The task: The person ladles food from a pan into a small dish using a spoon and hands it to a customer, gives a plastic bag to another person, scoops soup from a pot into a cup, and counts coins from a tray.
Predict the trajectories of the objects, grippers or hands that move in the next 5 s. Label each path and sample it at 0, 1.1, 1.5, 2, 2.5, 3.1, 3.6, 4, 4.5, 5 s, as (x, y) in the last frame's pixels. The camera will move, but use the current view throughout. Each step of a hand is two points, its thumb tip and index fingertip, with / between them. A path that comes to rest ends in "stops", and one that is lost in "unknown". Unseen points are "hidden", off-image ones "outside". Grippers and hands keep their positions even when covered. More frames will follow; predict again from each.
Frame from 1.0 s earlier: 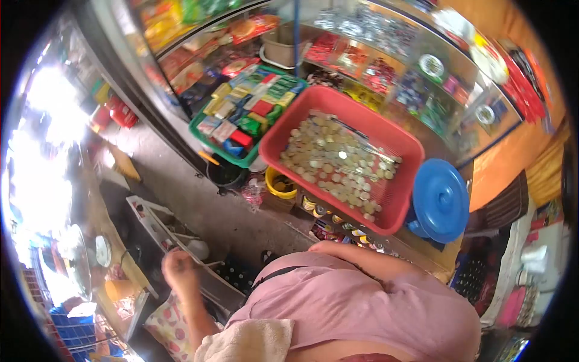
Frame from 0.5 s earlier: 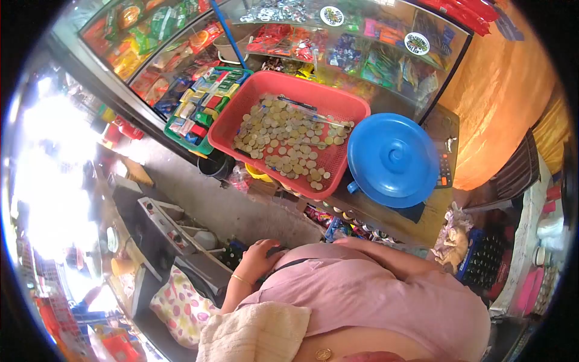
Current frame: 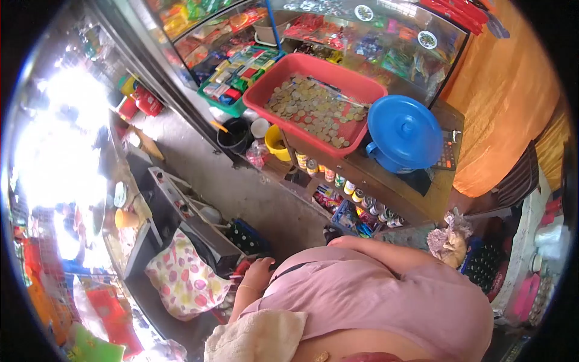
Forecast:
small metal coins: hidden hidden hidden (251, 257) (279, 279) hidden hidden hidden hidden hidden
left hand: (276, 269)/(273, 262) (279, 308)/(271, 306) (294, 327)/(287, 325) (269, 292)/(250, 282) (282, 285)/(279, 285) (281, 343)/(278, 343) (284, 294)/(277, 289) (280, 326)/(274, 325) (291, 304)/(286, 303) (290, 306)/(287, 306)
right hand: (329, 248)/(326, 249) (291, 101)/(287, 98) (291, 100)/(291, 98) (259, 256)/(255, 252) (282, 280)/(276, 274) (327, 259)/(328, 254) (314, 268)/(314, 271) (323, 254)/(325, 259) (321, 250)/(323, 247) (328, 238)/(329, 236)

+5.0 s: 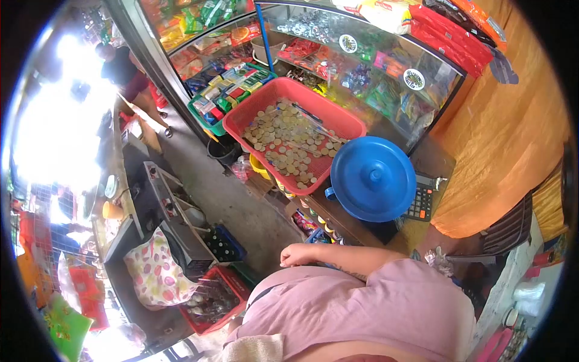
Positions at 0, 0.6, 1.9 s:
left hand: (246, 318)/(244, 317) (262, 317)/(261, 316) outside
right hand: (281, 267)/(284, 265) (281, 259)/(282, 260) (269, 351)/(269, 348)

